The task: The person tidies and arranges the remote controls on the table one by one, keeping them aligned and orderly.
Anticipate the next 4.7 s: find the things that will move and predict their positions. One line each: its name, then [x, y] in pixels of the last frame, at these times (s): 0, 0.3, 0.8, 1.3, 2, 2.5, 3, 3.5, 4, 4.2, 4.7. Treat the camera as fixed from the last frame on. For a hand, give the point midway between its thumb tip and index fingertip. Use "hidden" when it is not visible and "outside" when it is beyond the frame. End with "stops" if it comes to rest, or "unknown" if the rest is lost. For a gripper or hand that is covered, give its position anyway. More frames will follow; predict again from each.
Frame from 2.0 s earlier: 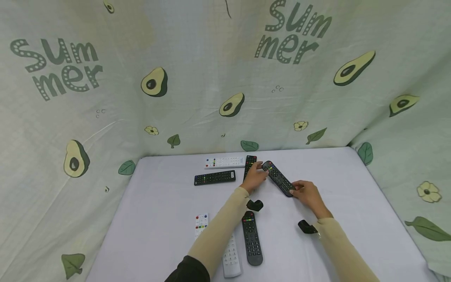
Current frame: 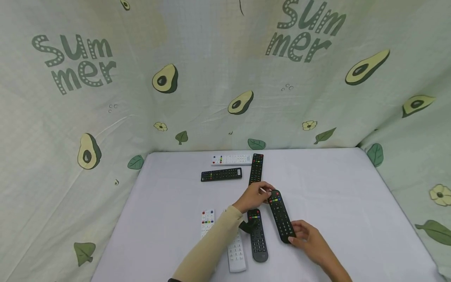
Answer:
rounded black remote control: [281, 216] [281, 223] [283, 231] [284, 237] [284, 241] stops
left hand: [276, 194] [278, 199] [282, 206] [285, 213] [281, 209] [268, 200] [254, 193] [244, 190] [243, 190] [243, 190] [247, 187]
right hand: [292, 235] [291, 241] [292, 249] [293, 255] [296, 236] [285, 207] [271, 187] [264, 182] [261, 178] [261, 178] [263, 183]

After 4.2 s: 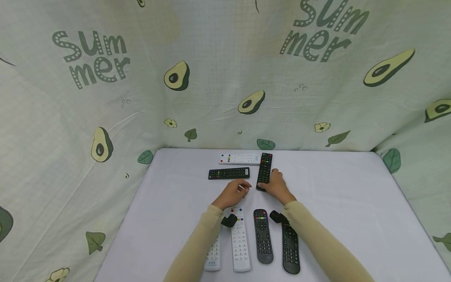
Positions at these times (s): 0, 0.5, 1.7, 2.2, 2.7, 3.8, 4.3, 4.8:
long black remote with red button: [265, 172] [266, 173] [277, 181] [281, 185] [282, 189] [292, 194] [304, 204] [314, 220]
left hand: [251, 190] [255, 187] [267, 172] [270, 173] [271, 174] [276, 173] [292, 180] [304, 193]
right hand: [270, 179] [272, 184] [289, 195] [294, 199] [297, 202] [308, 211] [322, 223] [329, 242]

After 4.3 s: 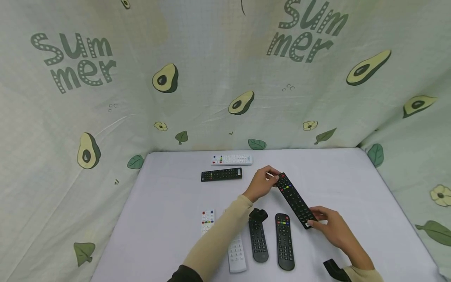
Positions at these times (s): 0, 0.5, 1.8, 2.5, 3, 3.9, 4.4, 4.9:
long black remote with red button: [295, 201] [305, 215] [315, 237] [319, 245] [299, 246] stops
left hand: [282, 177] [295, 190] [311, 210] [311, 215] [294, 206] [238, 184] [213, 181] [197, 181]
right hand: [313, 218] [320, 237] [329, 263] [329, 261] [329, 244] [304, 209] [280, 197] [262, 183]

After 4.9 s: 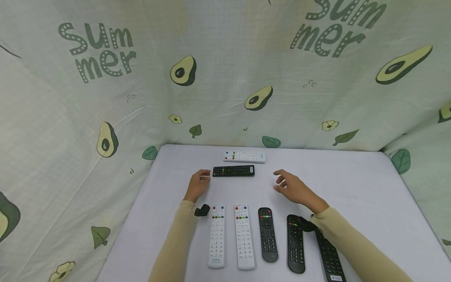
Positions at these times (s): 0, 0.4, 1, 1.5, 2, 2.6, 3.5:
long black remote with blue button: [233, 171] [233, 171] [233, 171] [233, 171] [236, 172] [245, 172] [279, 186]
left hand: [210, 176] [207, 175] [211, 173] [213, 173] [216, 173] [223, 169] [256, 177]
right hand: [277, 183] [268, 174] [258, 169] [254, 170] [257, 171] [268, 174] [305, 192]

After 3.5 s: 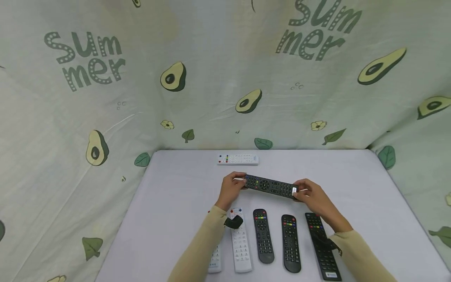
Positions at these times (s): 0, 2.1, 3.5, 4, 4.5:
long black remote with blue button: [271, 186] [345, 230] [363, 243] [361, 246] [345, 244]
left hand: [248, 179] [327, 203] [352, 216] [351, 220] [324, 199]

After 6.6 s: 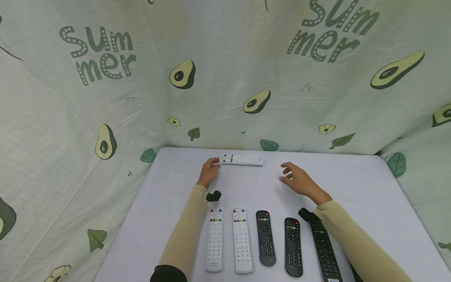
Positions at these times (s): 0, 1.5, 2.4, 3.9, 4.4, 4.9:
long white remote control: [243, 159] [243, 161] [251, 168] [287, 191] [309, 203] [327, 213]
left hand: [220, 163] [225, 162] [230, 166] [262, 182] [281, 190] [299, 197]
right hand: [283, 173] [264, 161] [274, 169] [318, 198] [339, 214] [360, 227]

